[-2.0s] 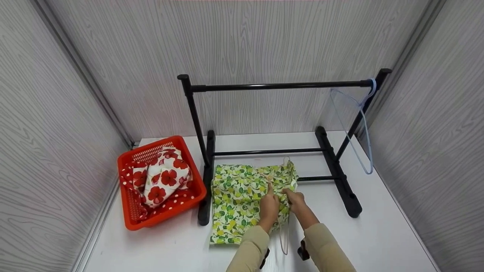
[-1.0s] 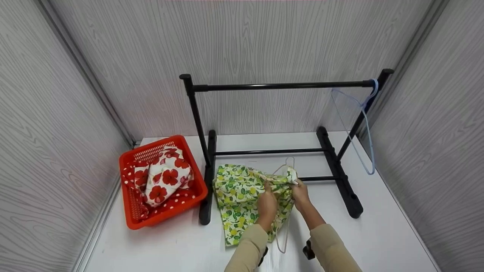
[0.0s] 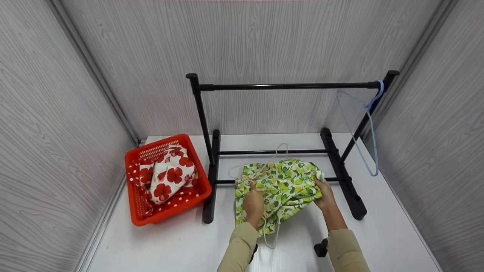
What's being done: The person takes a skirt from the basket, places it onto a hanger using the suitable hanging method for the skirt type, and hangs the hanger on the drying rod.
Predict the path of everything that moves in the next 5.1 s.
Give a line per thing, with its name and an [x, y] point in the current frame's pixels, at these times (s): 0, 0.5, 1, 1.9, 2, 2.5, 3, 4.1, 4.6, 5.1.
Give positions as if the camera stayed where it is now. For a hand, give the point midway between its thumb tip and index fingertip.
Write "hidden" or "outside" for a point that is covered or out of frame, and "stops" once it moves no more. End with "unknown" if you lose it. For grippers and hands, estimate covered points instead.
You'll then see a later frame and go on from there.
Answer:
green and yellow lemon-print skirt: [280, 190] [284, 190] [275, 196] [268, 196] [267, 197] [268, 196] [268, 197] [272, 196] [273, 190] [276, 193]
pink wire hanger: [271, 193] [264, 189] [266, 186] [273, 182] [273, 182] [278, 181] [278, 180] [283, 171] [287, 155] [284, 154]
left hand: [250, 184] [248, 182] [260, 178] [246, 191] [239, 197] [242, 210] [238, 205] [244, 203] [236, 178] [238, 171]
right hand: [310, 169] [317, 175] [314, 190] [271, 207] [271, 206] [275, 206] [273, 205] [280, 198] [298, 186] [305, 182]

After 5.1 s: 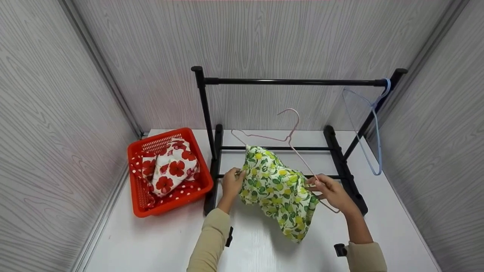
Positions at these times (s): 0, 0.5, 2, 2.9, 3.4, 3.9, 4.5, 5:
green and yellow lemon-print skirt: [278, 189] [282, 183] [266, 192] [273, 181] [272, 181] [269, 178] [269, 191] [269, 191]
pink wire hanger: [288, 150] [290, 148] [280, 158] [295, 151] [290, 151] [303, 145] [291, 153] [291, 154]
left hand: [241, 166] [251, 169] [229, 144] [229, 166] [235, 139] [218, 150] [222, 140] [220, 138]
right hand: [308, 178] [308, 178] [307, 185] [318, 182] [311, 182] [324, 177] [321, 183] [320, 181]

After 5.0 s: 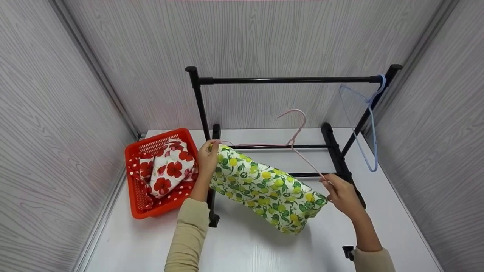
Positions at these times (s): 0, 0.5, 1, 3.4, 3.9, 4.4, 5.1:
green and yellow lemon-print skirt: [266, 190] [259, 187] [257, 189] [280, 194] [278, 198] [281, 195] [279, 191]
pink wire hanger: [287, 153] [288, 154] [275, 153] [295, 151] [288, 151] stops
left hand: [216, 138] [214, 135] [197, 138] unknown
right hand: [317, 179] [306, 196] [317, 195] [337, 182] stops

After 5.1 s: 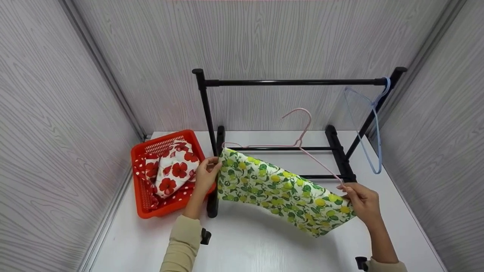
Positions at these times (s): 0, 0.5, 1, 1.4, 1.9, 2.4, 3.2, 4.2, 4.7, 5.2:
green and yellow lemon-print skirt: [283, 192] [294, 179] [306, 169] [315, 162] [322, 154] [324, 149] [330, 147] [330, 146] [336, 147] [336, 147]
pink wire hanger: [296, 153] [308, 141] [325, 132] [338, 123] [344, 116] [347, 112] [350, 112] stops
left hand: [216, 157] [202, 170] [188, 178] [181, 185] [179, 195] [178, 196] [178, 195] [177, 195] [175, 195] [168, 189]
right hand: [339, 185] [347, 181] [356, 176] [359, 171] [359, 163] [357, 156] [356, 153] [359, 164] [358, 192] [355, 201]

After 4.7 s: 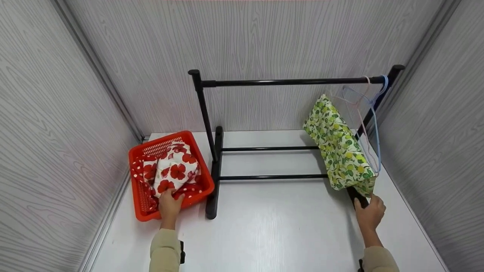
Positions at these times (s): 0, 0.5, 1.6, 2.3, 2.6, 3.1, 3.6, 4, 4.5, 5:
red polka-dot skirt: [156, 199] [156, 199] [143, 155] [119, 121] [105, 119] [99, 80] [126, 109] [141, 108] [178, 125] [208, 137]
left hand: [177, 188] [170, 182] [161, 173] [145, 139] [149, 127] [142, 103] [153, 95] [159, 86] [176, 86] [208, 101]
right hand: [359, 192] [355, 201] [352, 205] [347, 206] [348, 205] [346, 206] [348, 204] [347, 202] [347, 198] [290, 203]

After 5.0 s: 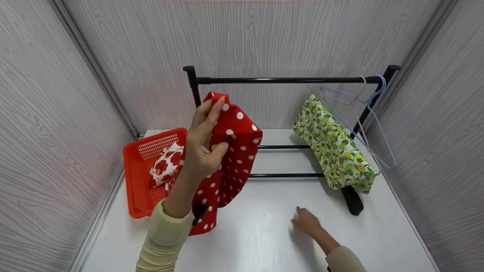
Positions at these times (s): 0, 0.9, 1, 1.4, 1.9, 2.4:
red polka-dot skirt: [230, 159] [271, 170] [261, 165] [269, 170] [288, 173] [305, 187]
left hand: [222, 115] [252, 124] [246, 121] [230, 125] [209, 137] [218, 137]

